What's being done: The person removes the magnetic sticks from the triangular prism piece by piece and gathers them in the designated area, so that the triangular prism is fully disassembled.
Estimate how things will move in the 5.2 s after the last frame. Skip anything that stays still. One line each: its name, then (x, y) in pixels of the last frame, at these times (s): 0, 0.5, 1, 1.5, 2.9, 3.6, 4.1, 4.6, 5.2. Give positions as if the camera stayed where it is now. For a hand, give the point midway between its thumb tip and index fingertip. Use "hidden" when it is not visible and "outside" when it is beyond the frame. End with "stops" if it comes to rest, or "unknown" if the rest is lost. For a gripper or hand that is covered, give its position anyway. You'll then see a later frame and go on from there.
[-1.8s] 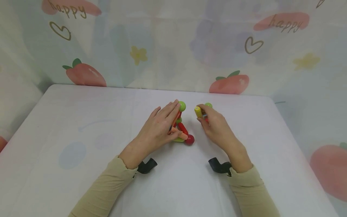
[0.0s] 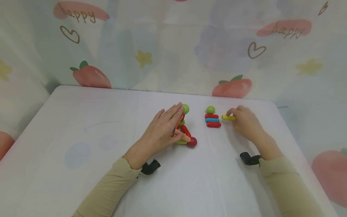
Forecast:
right hand: (236, 120) (236, 119) (237, 119) (235, 117) (187, 138) (187, 137) (187, 137) (187, 138) (193, 138)

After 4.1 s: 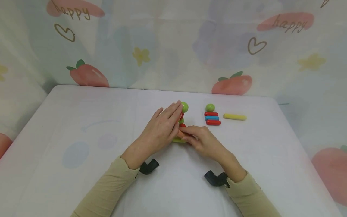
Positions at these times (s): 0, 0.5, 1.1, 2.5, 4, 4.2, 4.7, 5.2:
long peach magnetic stick: (182, 134) (182, 134) (186, 134) (192, 134) (206, 121) (208, 121) (216, 122) (225, 119)
right hand: (186, 136) (186, 137) (192, 137) (195, 138) (209, 122) (212, 122) (218, 123) (229, 121)

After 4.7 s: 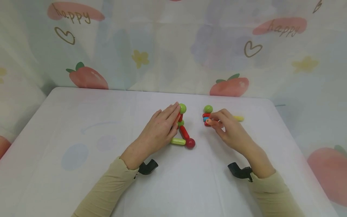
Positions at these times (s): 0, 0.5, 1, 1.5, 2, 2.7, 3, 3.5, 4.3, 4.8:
long peach magnetic stick: (214, 123) (223, 120) (226, 120) (227, 119) (226, 121) (233, 122) stops
magnetic stick-and-ball prism: (180, 130) (180, 130) (180, 130) (180, 130) (180, 130) (180, 130) (179, 128) (174, 127) (171, 131) (176, 125)
dark blue magnetic ball: hidden hidden hidden hidden hidden hidden (169, 129) (167, 127) (176, 135) (187, 121)
short red magnetic stick: hidden hidden hidden hidden hidden hidden hidden (166, 135) (171, 144) (184, 130)
right hand: (216, 124) (226, 121) (230, 121) (235, 121) (234, 122) (215, 117) (199, 122) (171, 131) (176, 138) (191, 123)

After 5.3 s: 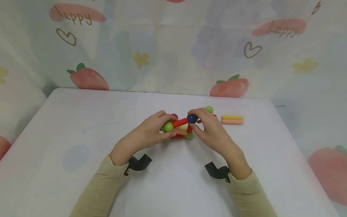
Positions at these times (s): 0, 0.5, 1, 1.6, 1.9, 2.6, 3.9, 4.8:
dark blue magnetic ball: (192, 119) (194, 122) (195, 121) (194, 119) (194, 118) (203, 113) (203, 110) (198, 106)
right hand: (195, 121) (196, 125) (195, 123) (194, 122) (194, 121) (205, 113) (208, 111) (203, 107)

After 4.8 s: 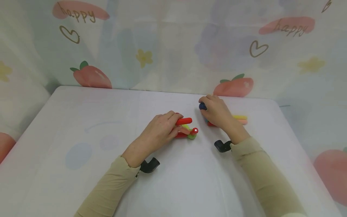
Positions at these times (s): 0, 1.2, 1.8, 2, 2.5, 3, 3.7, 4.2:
right hand: (207, 107) (211, 107) (207, 122) (203, 128) (198, 135) (198, 134) (200, 132) (201, 131)

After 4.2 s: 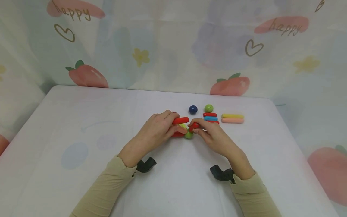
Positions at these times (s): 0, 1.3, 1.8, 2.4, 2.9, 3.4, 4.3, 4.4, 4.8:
short red magnetic stick: (194, 127) (208, 122) (215, 121) (213, 124) (213, 126) (212, 127) (216, 127) stops
right hand: (197, 130) (210, 123) (217, 122) (216, 125) (216, 127) (216, 127) (193, 122) (190, 122) (189, 125)

